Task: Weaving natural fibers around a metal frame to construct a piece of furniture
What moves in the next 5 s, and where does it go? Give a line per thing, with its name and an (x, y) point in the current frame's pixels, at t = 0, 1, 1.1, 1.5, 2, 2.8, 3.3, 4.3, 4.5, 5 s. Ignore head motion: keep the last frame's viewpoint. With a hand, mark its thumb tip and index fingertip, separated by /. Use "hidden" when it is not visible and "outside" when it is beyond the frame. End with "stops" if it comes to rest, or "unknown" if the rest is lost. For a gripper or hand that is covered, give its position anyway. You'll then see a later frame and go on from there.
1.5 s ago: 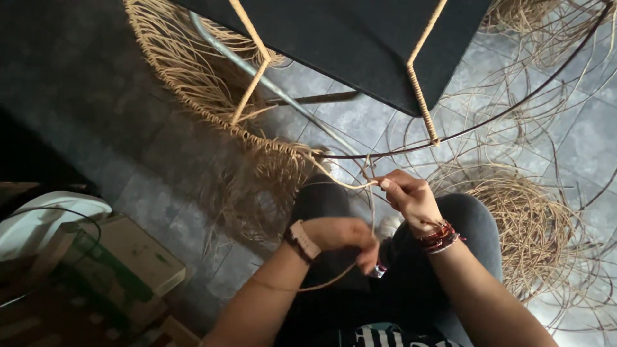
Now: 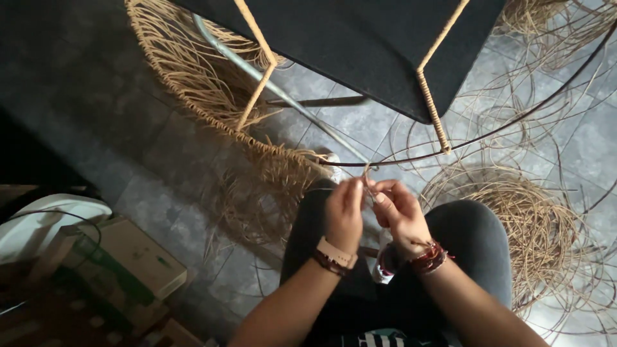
tan fiber strand: (367, 181) (363, 177) (362, 179) (361, 181) (356, 180) (307, 172) (316, 183) hidden hidden hidden
left hand: (360, 182)/(370, 182) (328, 117)/(334, 130) (324, 117)/(329, 135) (343, 197)/(354, 213) (337, 202)/(347, 213) (254, 217)/(264, 220) (295, 218)/(302, 227) (551, 253)/(548, 257) (530, 232)/(539, 237) (520, 237)/(521, 243)
right hand: (378, 195)/(373, 191) (376, 214)/(373, 217) (375, 214)/(372, 217) (363, 234)/(370, 238) (367, 173)/(371, 170) (313, 167)/(317, 162) (333, 175)/(327, 155) (520, 273)/(520, 265) (474, 259)/(473, 257) (457, 230)/(454, 240)

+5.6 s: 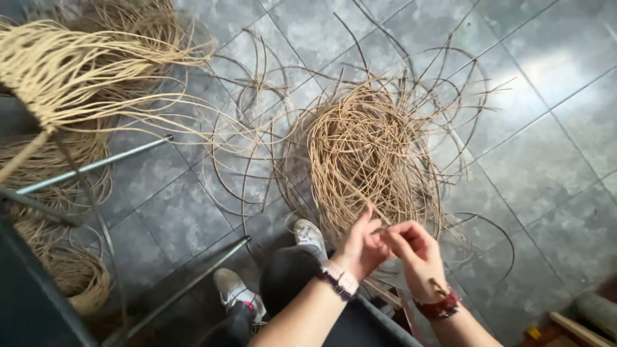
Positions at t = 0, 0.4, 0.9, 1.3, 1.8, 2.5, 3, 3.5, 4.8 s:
tan fiber strand: (381, 218) (418, 255) (435, 226) (479, 268) (522, 275) (460, 230) (438, 214) (477, 174) (425, 254)
left hand: (365, 203)/(386, 218) (372, 214)/(386, 213) (426, 273)/(445, 281) (469, 263)/(471, 248) (415, 239)/(405, 242) (416, 257)/(411, 254) (392, 254)/(382, 237) (354, 275)/(362, 244) (373, 239)/(386, 231)
right hand: (388, 235)/(387, 235) (437, 255)/(424, 259) (436, 223)/(447, 240) (495, 285)/(518, 310) (531, 292)/(545, 322) (457, 241)/(433, 242) (423, 230)/(421, 238) (457, 183)/(438, 194) (414, 259)/(434, 291)

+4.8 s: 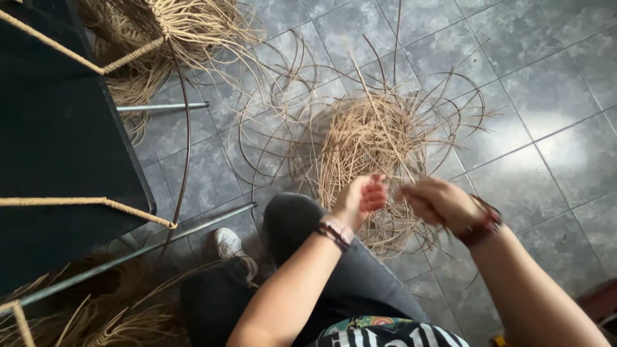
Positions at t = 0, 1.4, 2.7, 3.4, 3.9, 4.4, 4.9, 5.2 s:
tan fiber strand: (410, 177) (395, 164) (393, 199) (357, 197) (350, 220) (307, 266) (263, 312) (239, 303)
left hand: (371, 175)/(382, 174) (404, 222)/(413, 225) (364, 138)/(376, 122) (312, 161)/(339, 147) (322, 229)/(298, 255) (288, 287)/(285, 296) (261, 331)/(256, 336) outside
right hand: (402, 182)/(412, 205) (401, 165)/(402, 178) (411, 233)/(406, 254) (379, 215)/(371, 220) (383, 222)/(381, 233) (338, 256)/(331, 251) (272, 305)/(276, 301) (286, 254)/(295, 258)

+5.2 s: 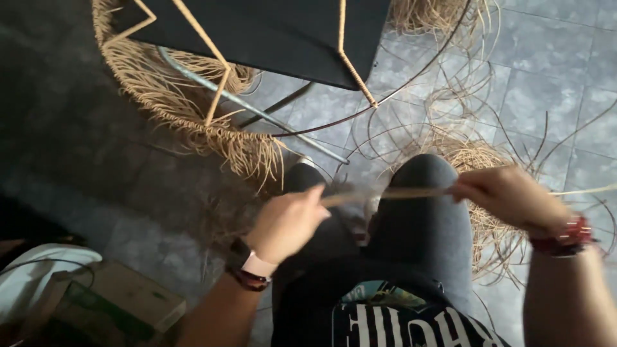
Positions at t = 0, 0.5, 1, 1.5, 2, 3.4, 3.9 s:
tan fiber strand: (390, 194) (352, 187) (351, 181) (354, 184) (346, 179) (336, 151) (340, 132)
left hand: (326, 213)/(321, 188) (307, 206)/(301, 198) (315, 196)/(310, 193) (330, 188)/(327, 197) (313, 178)/(308, 191) (335, 187)/(329, 188) (338, 120)/(335, 130)
right hand: (457, 190)/(453, 201) (401, 185)/(409, 192) (393, 179)/(400, 186) (388, 183)/(380, 190) (390, 188)/(394, 189) (338, 170)/(329, 168) (347, 141)/(343, 131)

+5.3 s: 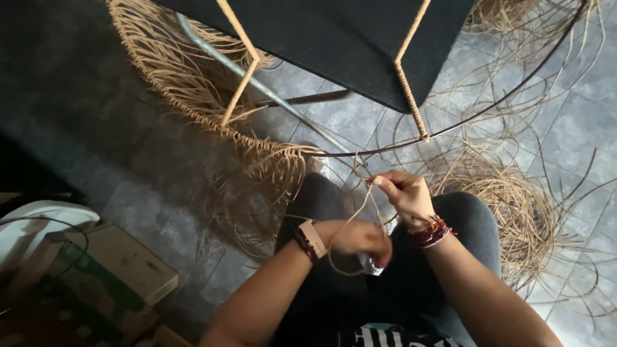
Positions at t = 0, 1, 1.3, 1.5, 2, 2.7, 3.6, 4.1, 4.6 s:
tan fiber strand: (367, 190) (343, 193) (342, 189) (345, 189) (341, 189) (341, 174) (335, 163) (333, 184) (309, 186)
left hand: (392, 252)/(387, 266) (379, 229)/(372, 250) (372, 214)/(370, 239) (374, 260)/(353, 273) (365, 211)/(352, 234) (342, 171)/(340, 172) (315, 105)/(313, 111) (315, 208)/(325, 225) (302, 199)/(316, 182)
right hand: (371, 177)/(369, 179) (367, 180)/(360, 183) (364, 181)/(357, 183) (367, 177)/(356, 183) (360, 180)/(353, 181) (348, 185)/(342, 184) (353, 206)/(352, 213) (330, 238)/(327, 235) (316, 163)/(318, 156)

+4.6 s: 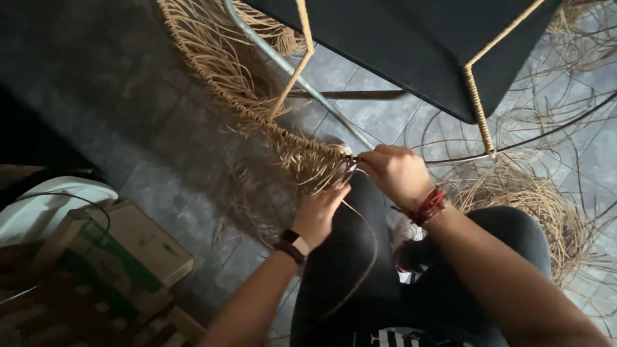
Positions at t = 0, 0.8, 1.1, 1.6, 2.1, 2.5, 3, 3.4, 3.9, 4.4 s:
tan fiber strand: hidden hidden hidden (489, 215) outside outside outside outside outside outside
left hand: (338, 200)/(355, 184) (584, 254)/(566, 264) (593, 264)/(582, 271) (579, 257)/(576, 255) outside outside outside outside outside outside
right hand: (358, 165)/(360, 158) (548, 272)/(551, 271) (548, 274)/(535, 271) (497, 217)/(481, 215) outside outside outside outside outside outside

